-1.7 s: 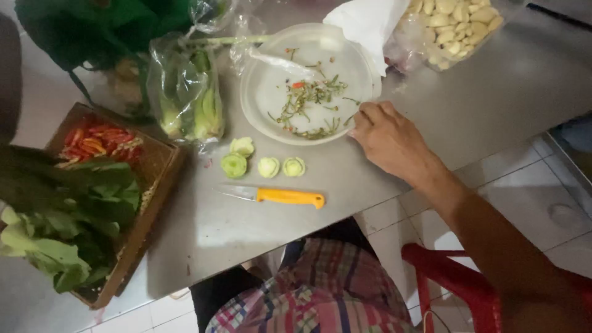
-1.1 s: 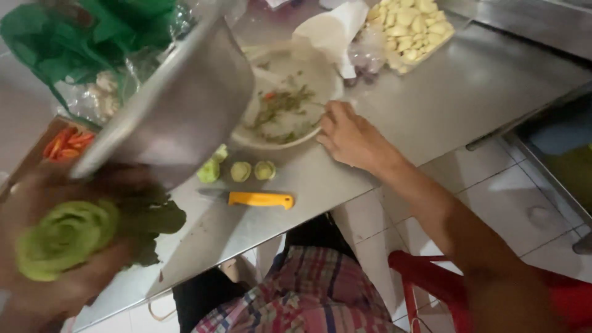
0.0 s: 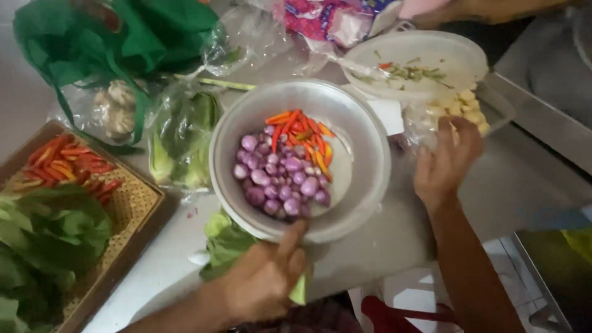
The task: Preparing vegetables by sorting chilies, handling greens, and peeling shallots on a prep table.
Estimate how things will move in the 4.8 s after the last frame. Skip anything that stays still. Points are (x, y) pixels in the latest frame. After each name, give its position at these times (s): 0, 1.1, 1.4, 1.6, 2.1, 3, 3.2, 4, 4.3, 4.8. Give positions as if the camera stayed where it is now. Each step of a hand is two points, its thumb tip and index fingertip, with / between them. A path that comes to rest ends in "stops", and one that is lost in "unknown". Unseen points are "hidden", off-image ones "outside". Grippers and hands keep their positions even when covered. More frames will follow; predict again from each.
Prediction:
large trimmed bok choy bunch: (250, 259) (326, 217) (305, 256) (234, 260) (240, 249) (201, 322) outside outside stops
pile of loose bok choy leaves: (46, 250) (46, 250) (46, 250) (46, 250) (46, 250) outside outside outside stops
handful of red and orange chilies: (56, 159) (56, 159) (56, 159) (56, 159) (56, 159) (56, 159) (56, 159) (56, 159) (119, 179) (124, 185)
left hand: (286, 283)/(298, 262) (341, 183)/(333, 155) (309, 216)/(309, 190) (233, 210)/(235, 201) (168, 230)/(197, 177) (71, 252)/(76, 257) (111, 255)/(111, 229) (110, 218)/(102, 180) (152, 199)/(143, 164) (149, 208)/(144, 179)
right hand: (427, 141)/(437, 119) (321, 231)/(308, 188) (316, 250)/(301, 233) (354, 173)/(336, 135) (241, 284)/(226, 209) outside/(187, 314) outside/(136, 328) outside/(169, 327) stops

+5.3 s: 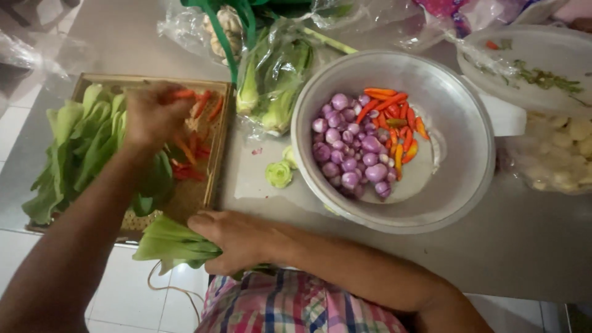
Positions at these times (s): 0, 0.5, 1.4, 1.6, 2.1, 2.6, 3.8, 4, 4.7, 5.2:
large trimmed bok choy bunch: (183, 244) (193, 249) (185, 244) (186, 244) (187, 244) (188, 244) (185, 247) (184, 248) (216, 254) (184, 248)
pile of loose bok choy leaves: (83, 153) (83, 153) (83, 140) (88, 137) (88, 140) (101, 143) stops
handful of red and orange chilies: (183, 100) (389, 110) (400, 130) (400, 130) (400, 130) (400, 130) (400, 130) (400, 130) (400, 130) hidden
handful of red and orange chilies: hidden (193, 114) (193, 114) (193, 114) (193, 114) (193, 114) (195, 117) (192, 118) (394, 108) (391, 121)
small bok choy leaf sprig: hidden hidden hidden hidden hidden hidden (173, 120) (173, 120) (173, 120) (235, 136)
left hand: (193, 103)/(190, 98) (407, 83)/(387, 88) (154, 147)/(155, 130) (149, 141)/(154, 133) (147, 174)/(157, 137) (183, 150)/(182, 118) (221, 125)/(215, 126) (199, 113)/(202, 111) (420, 76)/(411, 90) (243, 114)/(233, 102)
right hand: (208, 265)/(203, 240) (216, 266)/(199, 241) (212, 263)/(204, 240) (213, 263)/(205, 240) (214, 264)/(208, 241) (219, 264)/(188, 225) (207, 268)/(203, 242) (211, 270)/(199, 240) (213, 268)/(183, 238) (214, 267)/(194, 242)

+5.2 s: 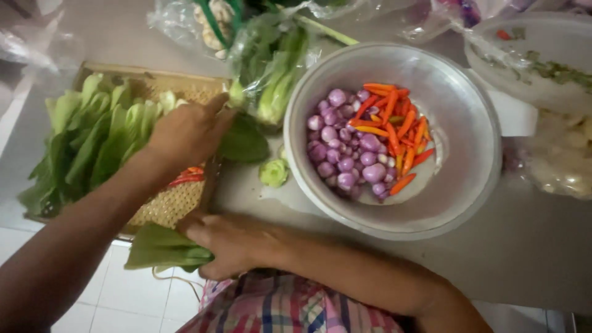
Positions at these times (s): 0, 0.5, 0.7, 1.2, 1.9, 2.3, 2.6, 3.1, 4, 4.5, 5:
pile of loose bok choy leaves: (88, 139) (88, 139) (72, 145) (87, 133) (77, 135) (76, 140) (80, 131) (78, 138) stops
handful of red chilies: (188, 176) (188, 176) (188, 176) (188, 176) (188, 176) (188, 176) (188, 176) (188, 176) (188, 176) (183, 151) (198, 116)
small bok choy leaf sprig: (229, 132) (143, 97) (132, 121) hidden hidden hidden hidden hidden hidden hidden hidden
left hand: (234, 111)/(225, 98) (128, 104)/(129, 107) (155, 142)/(153, 120) (150, 139)/(153, 137) (151, 153)/(150, 140) (174, 161)/(180, 133) (138, 149)/(152, 114) (151, 131)/(159, 125) (196, 183)/(172, 118) (201, 198)/(183, 122) (212, 137)/(222, 100)
right hand: (205, 269)/(185, 243) (201, 269)/(194, 242) (206, 268)/(197, 243) (208, 268)/(177, 228) (209, 267)/(181, 230) (210, 267)/(180, 229) (207, 269)/(190, 237) (209, 267)/(184, 232) (205, 267)/(192, 239) stops

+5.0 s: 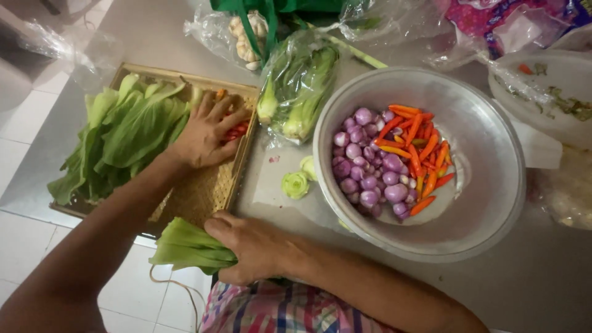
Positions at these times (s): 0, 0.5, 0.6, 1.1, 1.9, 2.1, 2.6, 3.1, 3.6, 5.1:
large trimmed bok choy bunch: (197, 249) (195, 249) (194, 249) (201, 253) (200, 244) (199, 244) (205, 251) (207, 234) (214, 140) (187, 128)
pile of loose bok choy leaves: (120, 134) (120, 134) (120, 134) (120, 134) (120, 134) (120, 134) (120, 134) (131, 133) (122, 126) (116, 110)
handful of red chilies: (229, 125) (200, 103) (200, 88) (423, 128) (412, 150) (412, 150) (412, 150) (412, 150) (412, 150) hidden
few small orange and yellow chilies: hidden hidden (219, 135) (219, 135) (214, 141) (197, 149) (392, 131) (392, 131) (392, 131) hidden
left hand: (237, 146)/(249, 111) (211, 103)/(212, 103) (216, 90)/(220, 89) (447, 107)/(440, 82) (213, 157)/(230, 134) (202, 145)/(206, 146) (362, 129)/(371, 108) (174, 129)/(145, 103) (153, 106)/(130, 114) (284, 135)/(284, 100)
right hand: (223, 275)/(217, 244) (221, 273)/(216, 244) (222, 274)/(215, 244) (227, 275)/(205, 233) (224, 269)/(221, 244) (226, 267)/(224, 244) (228, 271)/(205, 240) (222, 261)/(208, 238) (191, 171)/(202, 148) (320, 253)/(312, 236)

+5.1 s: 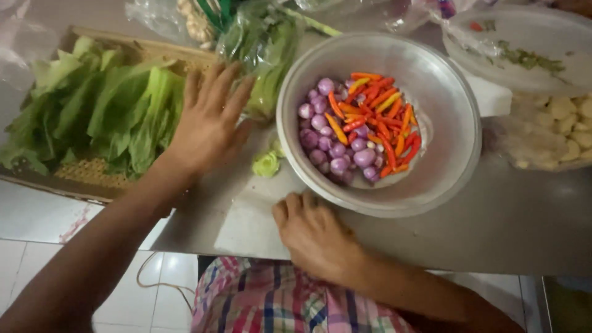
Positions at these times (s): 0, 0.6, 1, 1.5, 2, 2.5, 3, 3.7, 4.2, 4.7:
yellow-handled knife: hidden (343, 183) (267, 144) (286, 156) (287, 139) (272, 120) (268, 110) (271, 87) (285, 64) (373, 84)
clear plastic vegetable bag: (262, 57) (274, 93) (268, 84) (275, 91) (268, 101) (260, 101) (259, 87) (255, 79) (263, 92) (248, 56)
whole bok choy head: hidden (272, 89) (270, 88) (268, 87) (267, 87) (266, 91) (260, 86) (261, 76) (267, 68) (304, 79)
pale thick bok choy head: hidden (290, 107) (286, 88) (287, 96) (290, 92) hidden hidden hidden hidden hidden
left hand: (248, 113)/(242, 75) (251, 118)/(256, 105) (239, 83)/(232, 85) (247, 75)/(240, 78) (242, 131)/(236, 122) (234, 131)/(232, 121) (254, 128)/(250, 117) (263, 126)/(272, 122) (263, 115)/(241, 62) (245, 97)/(222, 41)
right hand: (299, 228)/(289, 212) (325, 188)/(325, 176) (261, 145)/(258, 126) (284, 157)/(272, 148) (269, 147)/(265, 133) (245, 132)/(275, 106) (250, 127)/(262, 85) (245, 106)/(262, 84) (257, 81)/(263, 57) (332, 18)/(341, 28)

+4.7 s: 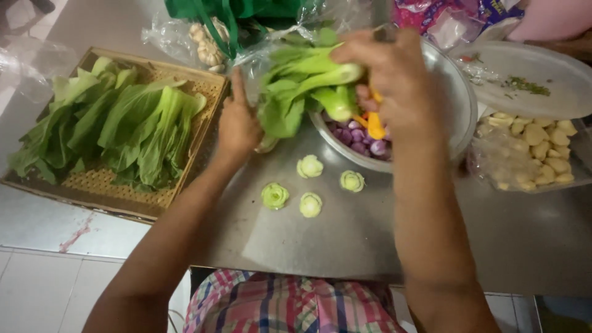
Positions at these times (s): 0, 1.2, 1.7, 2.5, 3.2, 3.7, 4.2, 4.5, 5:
yellow-handled knife: (373, 106) (311, 249) (329, 200) (298, 216) (292, 210) (290, 202) (309, 202) (353, 215) (353, 215)
clear plastic vegetable bag: (257, 79) (267, 119) stops
whole bok choy head: (310, 100) (209, 128) (232, 192) (235, 208) (237, 211) (235, 214) (230, 222) (249, 228) (266, 228)
slender dark bok choy head: (310, 69) (302, 175) (326, 153) (314, 153) stops
green bok choy stub: (274, 196) (274, 196) (285, 157) (282, 155) (282, 155) (282, 155) (282, 155) hidden hidden
left hand: (252, 115)/(234, 65) (173, 95)/(210, 92) (252, 193)/(243, 166) (279, 212)/(255, 181) (277, 211)/(255, 184) (278, 210)/(255, 186) (249, 204)/(247, 196) (255, 208)/(266, 203) (284, 211)/(284, 183)
right hand: (337, 50)/(345, 58) (283, 238)/(292, 238) (321, 199)/(325, 203) (302, 233)/(306, 232) (297, 229)/(306, 228) (299, 225)/(301, 221) (309, 217)/(321, 213) (279, 210)/(294, 190) (275, 201)/(277, 181)

